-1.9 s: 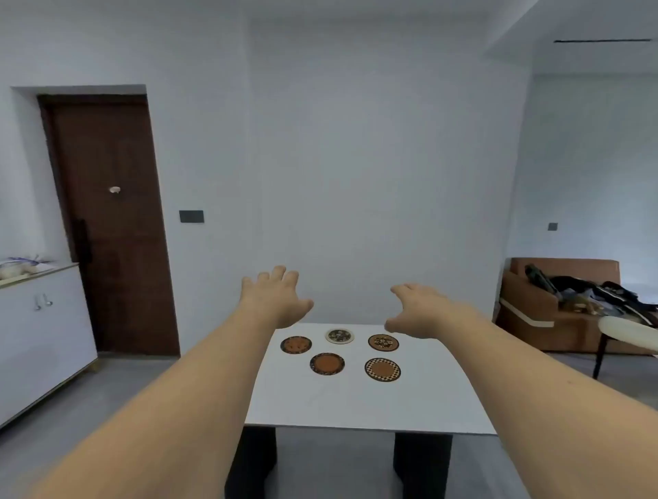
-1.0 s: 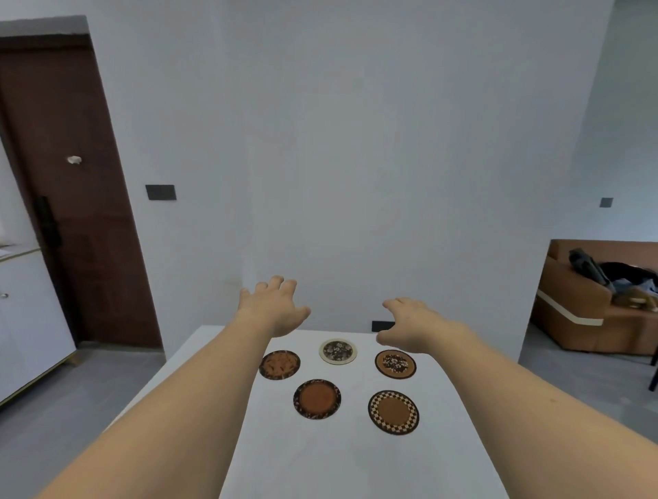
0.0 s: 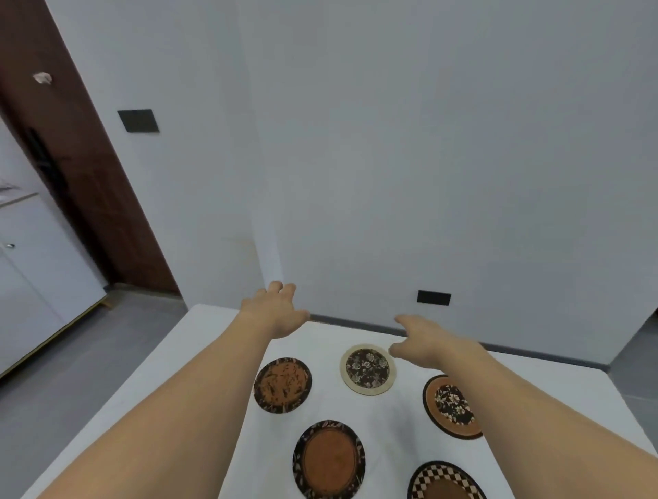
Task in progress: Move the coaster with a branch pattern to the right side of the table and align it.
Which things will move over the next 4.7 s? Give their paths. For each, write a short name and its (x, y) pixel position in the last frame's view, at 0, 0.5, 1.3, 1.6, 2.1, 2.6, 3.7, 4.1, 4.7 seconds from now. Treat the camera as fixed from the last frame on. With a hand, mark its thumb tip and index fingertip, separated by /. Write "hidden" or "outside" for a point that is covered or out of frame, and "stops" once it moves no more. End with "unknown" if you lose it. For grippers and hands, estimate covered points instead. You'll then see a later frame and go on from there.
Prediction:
orange branch-pattern coaster: (283, 385) (283, 385) (285, 380) (316, 379) (430, 429) (572, 481) (632, 498) stops
left hand: (307, 308)/(291, 283) (261, 344)/(249, 331) (260, 369)/(261, 372) (285, 364)/(289, 370) (396, 408)/(399, 416) (531, 452)/(537, 467) (592, 473)/(587, 483) (588, 473)/(582, 480) (590, 474)/(587, 484)
right hand: (391, 346)/(396, 314) (311, 346)/(324, 337) (308, 378)/(301, 374) (346, 374)/(337, 373) (469, 416)/(458, 411) (625, 472)/(604, 464) outside outside outside

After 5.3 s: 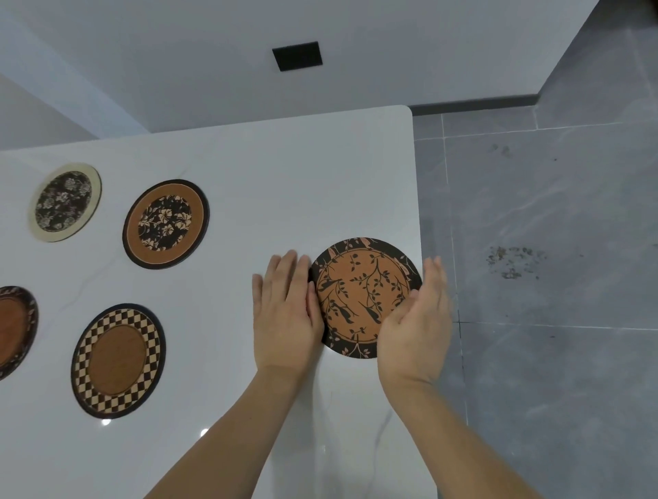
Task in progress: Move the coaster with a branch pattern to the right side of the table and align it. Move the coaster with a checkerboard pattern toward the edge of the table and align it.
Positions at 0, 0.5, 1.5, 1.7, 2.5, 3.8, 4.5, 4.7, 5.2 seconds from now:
orange branch-pattern coaster: (365, 297) (363, 298) (345, 310) stops
checkerboard-rim coaster: (118, 360) (118, 360) (118, 360) (123, 355) (130, 393) outside outside outside outside
left hand: (305, 284)/(303, 259) (304, 284)/(302, 258) (86, 361)/(75, 349) (74, 370)/(72, 357) (54, 388)/(68, 386) outside outside outside outside
right hand: (412, 295)/(428, 259) (375, 284)/(401, 253) (167, 330)/(178, 296) (159, 336)/(164, 307) (146, 347)/(150, 338) (129, 496)/(141, 496) outside (131, 494)/(146, 491) (135, 492)/(150, 487)

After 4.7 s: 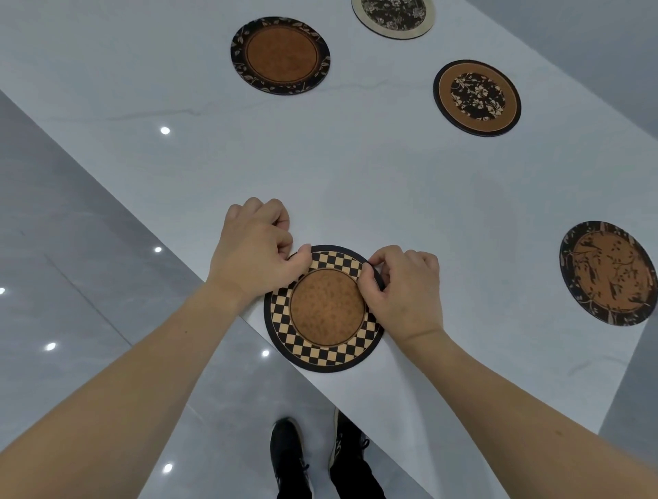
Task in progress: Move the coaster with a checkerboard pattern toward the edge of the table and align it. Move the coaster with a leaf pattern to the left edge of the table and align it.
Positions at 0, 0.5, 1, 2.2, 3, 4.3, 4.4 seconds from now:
left hand: (304, 245)/(274, 262) (297, 246)/(275, 261) (295, 246)/(274, 261) (240, 204)/(219, 166) unknown
right hand: (366, 264)/(371, 271) (364, 266)/(370, 272) (359, 269)/(369, 270) (346, 240)/(349, 192) unknown

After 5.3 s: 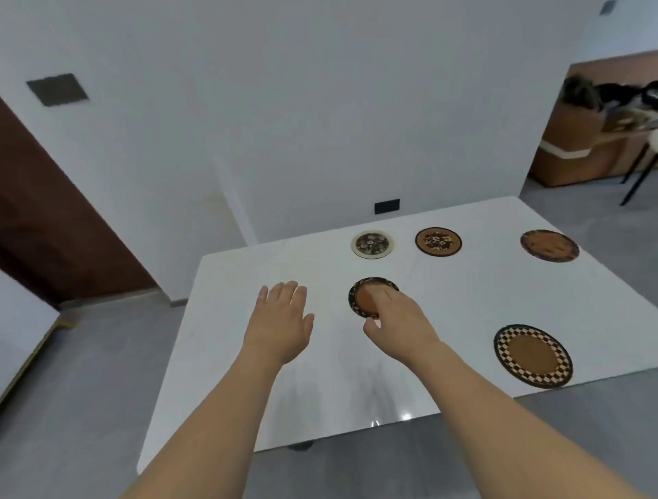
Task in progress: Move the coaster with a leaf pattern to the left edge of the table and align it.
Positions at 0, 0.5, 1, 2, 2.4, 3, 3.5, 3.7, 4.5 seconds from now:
brown coaster with dark leaf-pattern rim: (373, 297) (373, 297) (382, 302) (342, 325) (254, 377) (216, 409) (213, 410) stops
left hand: (310, 310)/(302, 285) (365, 284)/(355, 277) (370, 297)/(366, 283) (315, 318)/(316, 321) (222, 374)/(223, 381) (177, 412)/(177, 421) stops
right hand: (369, 316)/(367, 287) (404, 300)/(414, 292) (402, 303)/(408, 292) (366, 325)/(366, 311) (280, 370)/(278, 353) (240, 402)/(237, 381) stops

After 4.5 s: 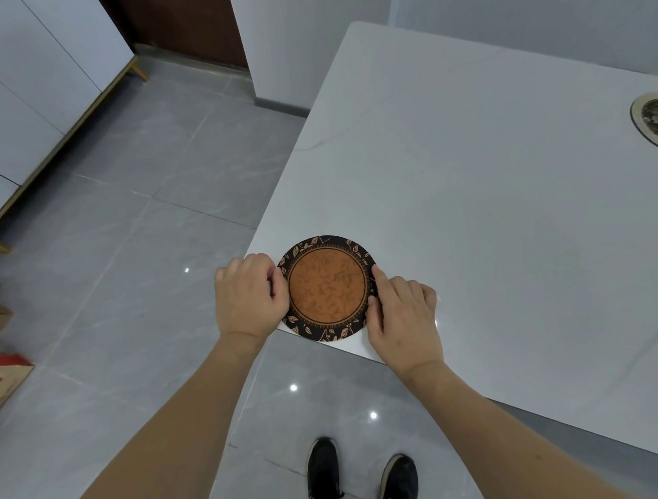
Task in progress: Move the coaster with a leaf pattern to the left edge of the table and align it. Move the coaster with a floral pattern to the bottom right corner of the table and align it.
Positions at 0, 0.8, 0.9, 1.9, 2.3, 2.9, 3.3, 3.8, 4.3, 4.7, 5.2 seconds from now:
left hand: (272, 272)/(270, 284) (278, 271)/(276, 247) (269, 273)/(261, 247) unknown

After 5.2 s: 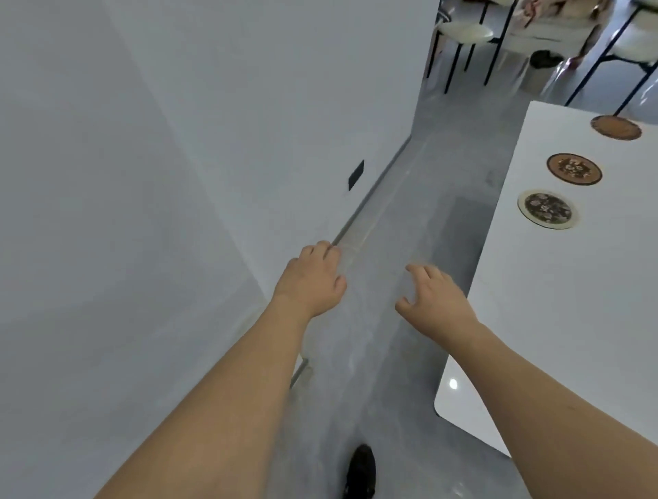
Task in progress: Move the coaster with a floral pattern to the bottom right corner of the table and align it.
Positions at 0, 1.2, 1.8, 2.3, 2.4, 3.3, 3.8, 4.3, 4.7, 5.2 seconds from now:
cream-rimmed floral coaster: (547, 209) (547, 209) (547, 209) (547, 209) (547, 209) (554, 212) (552, 283) (557, 364) (537, 372) (511, 362)
left hand: (340, 271)/(335, 246) (435, 157)/(434, 151) (497, 128)/(499, 123) (557, 151)/(565, 153) (566, 163)/(577, 166) (565, 192)/(571, 193) (566, 259)/(572, 258) (577, 331)/(583, 332) (562, 336)/(563, 342) (533, 327)/(534, 335)
right hand: (401, 294)/(411, 263) (469, 188)/(483, 180) (524, 159)/(541, 157) (563, 182)/(584, 192) (567, 191)/(589, 204) (562, 228)/(567, 223) (559, 308)/(562, 304) (560, 398)/(564, 395) (544, 407)/(548, 407) (512, 400)/(516, 392)

